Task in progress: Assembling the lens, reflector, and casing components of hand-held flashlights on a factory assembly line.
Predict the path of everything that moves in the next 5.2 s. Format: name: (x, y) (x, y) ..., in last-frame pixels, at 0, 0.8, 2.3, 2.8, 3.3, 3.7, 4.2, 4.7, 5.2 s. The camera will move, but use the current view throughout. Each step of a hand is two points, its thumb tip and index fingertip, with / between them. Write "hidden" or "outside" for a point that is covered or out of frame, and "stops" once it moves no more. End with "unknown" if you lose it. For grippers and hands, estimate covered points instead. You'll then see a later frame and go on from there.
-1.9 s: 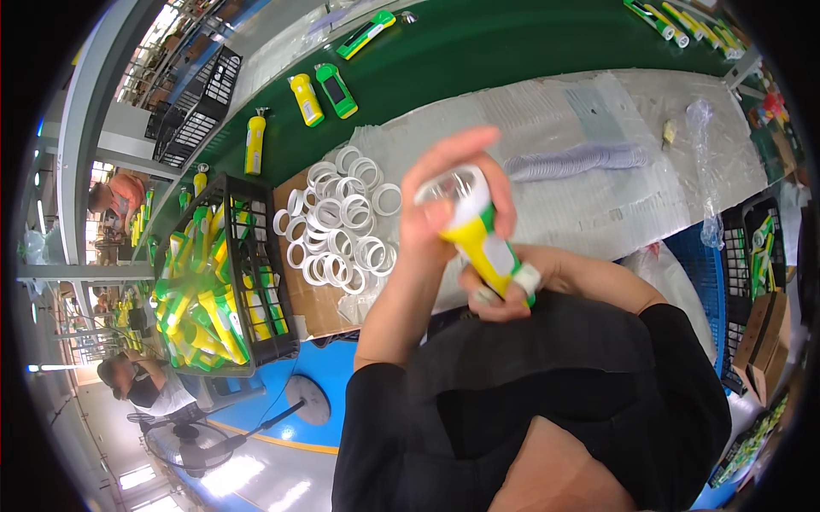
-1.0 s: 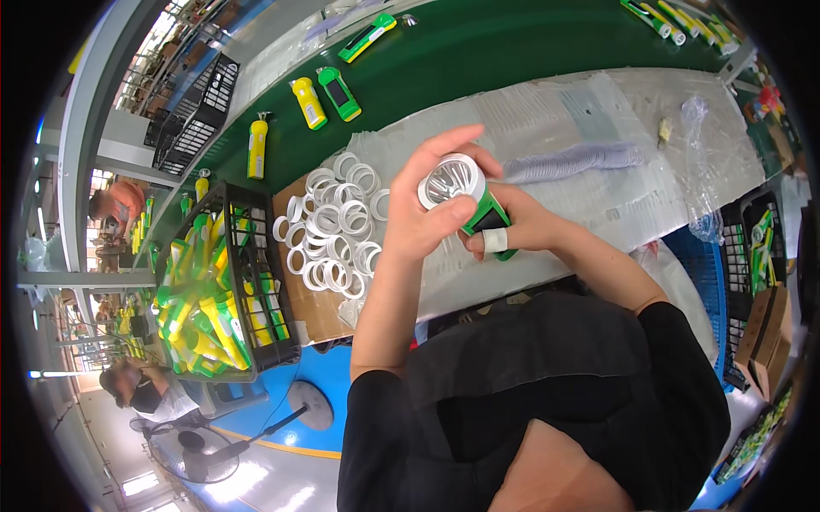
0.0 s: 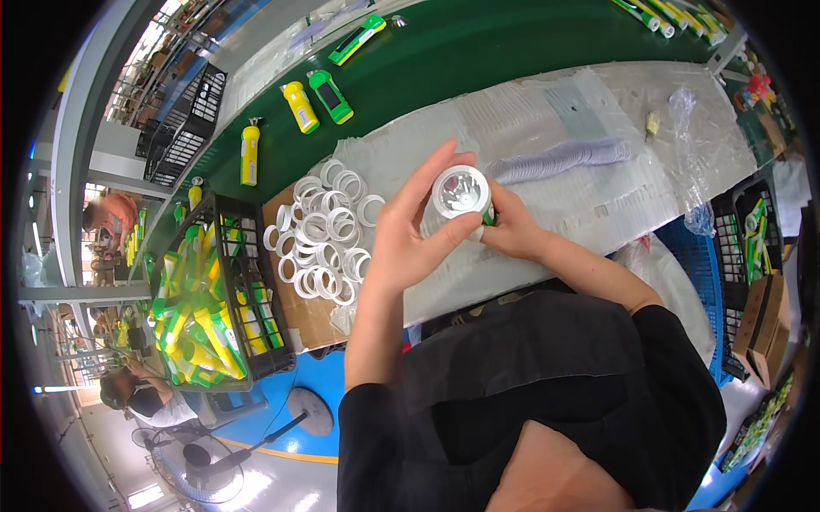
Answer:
green and yellow flashlight: (469, 202) (463, 209) (462, 206) (470, 198) (474, 215) (485, 211) (482, 213) (483, 209) (483, 187)
white plastic ring: (460, 192) (388, 172) (380, 176) stops
white plastic ring: hidden hidden (332, 145) (445, 195) (481, 181) (501, 174) (495, 161) (498, 160) (505, 154)
left hand: (484, 225)/(441, 138) (401, 175)/(378, 152) (345, 156)/(328, 147) (466, 234)/(452, 194) (480, 226)/(477, 183) (511, 209)/(493, 179) (507, 199)/(488, 168) (510, 192)/(489, 167) (511, 192)/(481, 131)
right hand: (457, 228)/(462, 197) (448, 243)/(453, 190) (460, 225)/(452, 181) (458, 217)/(451, 172) (508, 207)/(489, 159) (540, 183)/(494, 160) (493, 191)/(519, 147) (486, 186)/(492, 145) (503, 175)/(493, 134)

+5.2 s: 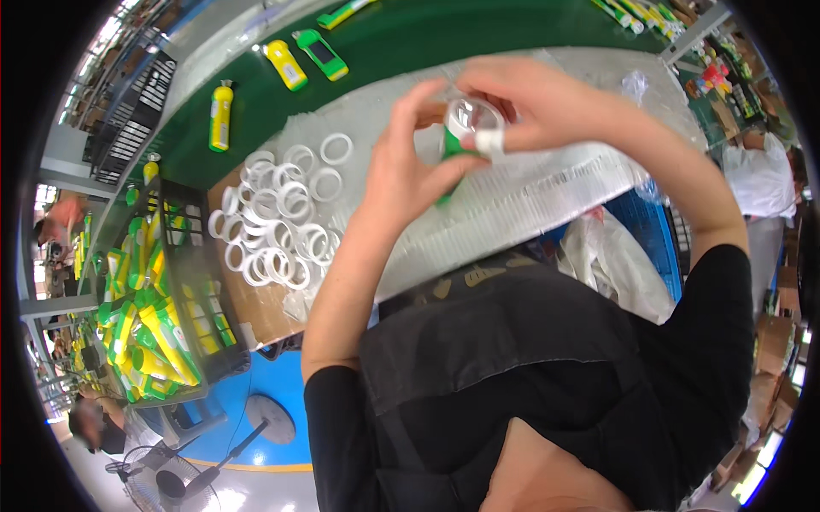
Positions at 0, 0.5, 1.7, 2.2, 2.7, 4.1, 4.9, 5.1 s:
green and yellow flashlight: (457, 148) (439, 61) outside stops
green and yellow flashlight: (343, 12) (343, 12) (479, 184) (479, 222) (492, 223) (461, 219) (457, 225) (448, 218)
white plastic ring: (474, 123) hidden (541, 4) stops
left hand: (480, 159)/(454, 98) (441, 85)/(423, 50) (416, 76)/(473, 83) (454, 167)/(443, 145) (461, 164)/(489, 162) (424, 192)/(437, 158) (416, 201)/(432, 173) (364, 188)/(397, 163)
right hand: (476, 139)/(466, 101) (447, 57)/(440, 47) (459, 170)/(431, 160) (459, 223)/(439, 192) (462, 191)/(439, 182) (433, 199)/(411, 190) (430, 217)/(407, 210) (425, 217)/(403, 200)

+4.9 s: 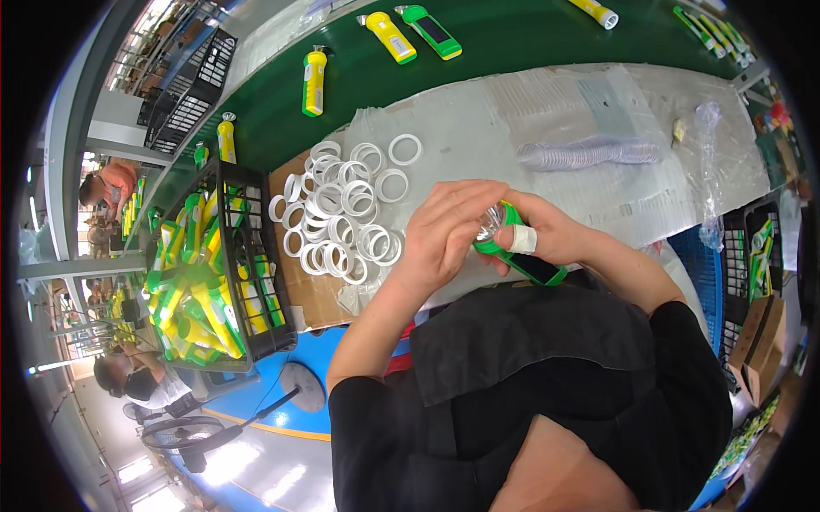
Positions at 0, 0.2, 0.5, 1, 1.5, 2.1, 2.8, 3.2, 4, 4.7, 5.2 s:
green and yellow flashlight: (518, 248) (510, 238) (511, 229) (503, 233) (484, 175) (491, 179) (499, 174) (506, 181) (519, 184) stops
white plastic ring: hidden hidden hidden hidden hidden (490, 86) (455, 117) (476, 142) (522, 140) stops
left hand: (481, 218)/(499, 190) (428, 198)/(464, 174) (471, 205)/(488, 169) (470, 208)/(494, 175) (381, 154)/(362, 121) (494, 105)/(467, 100) (474, 150)/(451, 134) (493, 180)/(477, 147) (528, 174)/(509, 141) (535, 171)/(518, 138) (534, 167)/(514, 139)
right hand: (492, 237)/(470, 223) (487, 236)/(466, 212) (480, 221)/(462, 184) (479, 211)/(463, 193) (468, 175)/(454, 138) (469, 182)/(456, 146) (475, 163)/(465, 129) (484, 158)/(469, 116) (548, 156)/(528, 131) (522, 153)/(556, 115) (526, 157)/(544, 117)

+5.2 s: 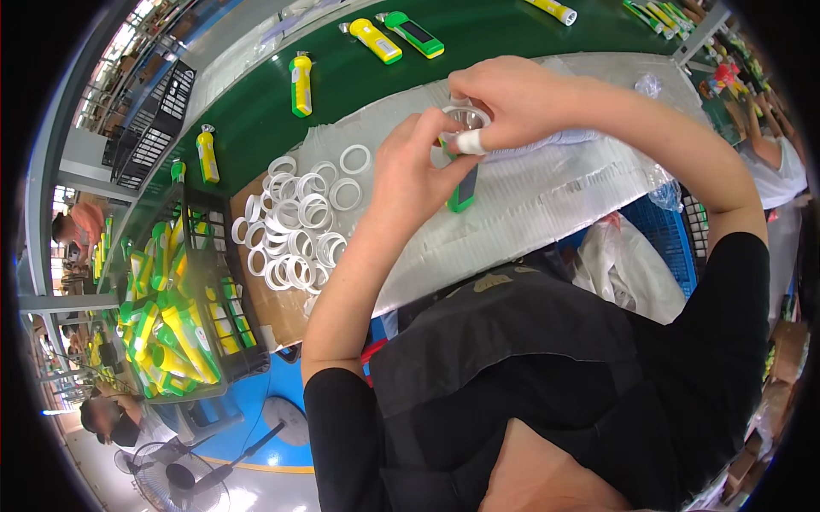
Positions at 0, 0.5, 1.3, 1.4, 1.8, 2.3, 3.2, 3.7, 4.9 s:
green and yellow flashlight: (463, 173) (464, 179) (461, 182) (460, 176) (464, 180) (458, 166) (342, 26) (382, 28) (382, 28)
green and yellow flashlight: (414, 35) (414, 35) (414, 35) (414, 35) (414, 35) (414, 35) (435, 28) (450, 29) (557, 184)
white plastic ring: (464, 125) (466, 131) (459, 124) (459, 122) (465, 123) (448, 124) (405, 66) (385, 42) (385, 42)
left hand: (476, 155)/(452, 131) (474, 156)/(453, 134) (477, 152)/(453, 128) (479, 151)/(454, 126) (480, 151)/(456, 125) (460, 153)/(435, 131) (363, 55)/(346, 47) (402, 37)/(409, 54) (476, 164)/(467, 133)
right hand: (466, 146)/(479, 109) (467, 148)/(475, 109) (462, 136)/(474, 98) (472, 143)/(468, 105) (463, 135)/(485, 105) (452, 175)/(449, 125) (430, 37)/(434, 10) (446, 62)/(450, 28) (531, 169)/(501, 163)

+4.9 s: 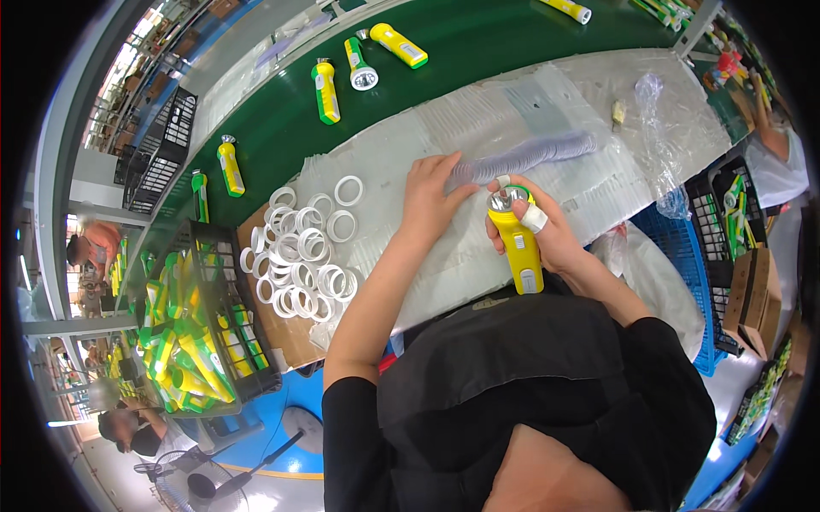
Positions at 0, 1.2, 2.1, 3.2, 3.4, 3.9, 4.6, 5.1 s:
green and yellow flashlight: (518, 239) (389, 209) (415, 198) (431, 216) (433, 214) (426, 223) (421, 193) (369, 132)
white plastic ring: (348, 191) (351, 187) (389, 168) (441, 147) (446, 144) (447, 148) (421, 142) (363, 148)
left hand: (469, 184)/(458, 154) (367, 200)/(353, 185) (405, 204)/(391, 172) (464, 179)/(449, 148) (464, 168)/(444, 144) (469, 172)/(451, 147) (440, 164)/(414, 146) (377, 139)/(366, 112)
right hand: (516, 196)/(489, 188) (405, 174)/(390, 151) (411, 182)/(397, 148) (446, 173)/(465, 125) (448, 162)/(472, 120) (452, 191)/(454, 135) (434, 169)/(448, 133) (420, 189)/(417, 193)

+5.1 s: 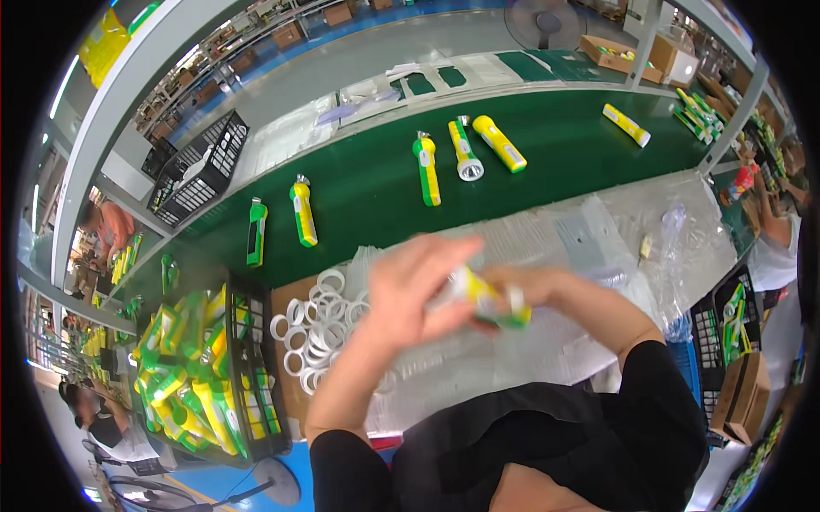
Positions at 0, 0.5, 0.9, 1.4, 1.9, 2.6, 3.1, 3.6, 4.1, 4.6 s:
green and yellow flashlight: (480, 294) (386, 170) (409, 202) stops
green and yellow flashlight: (500, 143) (501, 133) (526, 219) (521, 408) (554, 380) (508, 405) (483, 344) (491, 345) (500, 355) (508, 356)
white plastic ring: (448, 284) (428, 245) (414, 221) stops
white plastic ring: (388, 329) (388, 329) (388, 329) (388, 329) (388, 329) (388, 329) (387, 325) (464, 302) (469, 303) (510, 303)
left hand: (467, 284)/(463, 255) (409, 201)/(393, 189) (466, 201)/(477, 210) (493, 355)/(513, 338) (511, 309)/(511, 278) (488, 366)/(502, 340) (393, 338)/(410, 306) (477, 328)/(463, 307) (477, 333)/(472, 304) (514, 328)/(505, 304)
right hand: (484, 324)/(474, 321) (497, 146)/(506, 121) (507, 241)/(514, 188) (484, 364)/(474, 337) (560, 328)/(535, 316) (485, 369)/(465, 352) (472, 307)/(454, 281) (465, 316)/(458, 284) (495, 320)/(467, 269) (533, 315)/(515, 294)

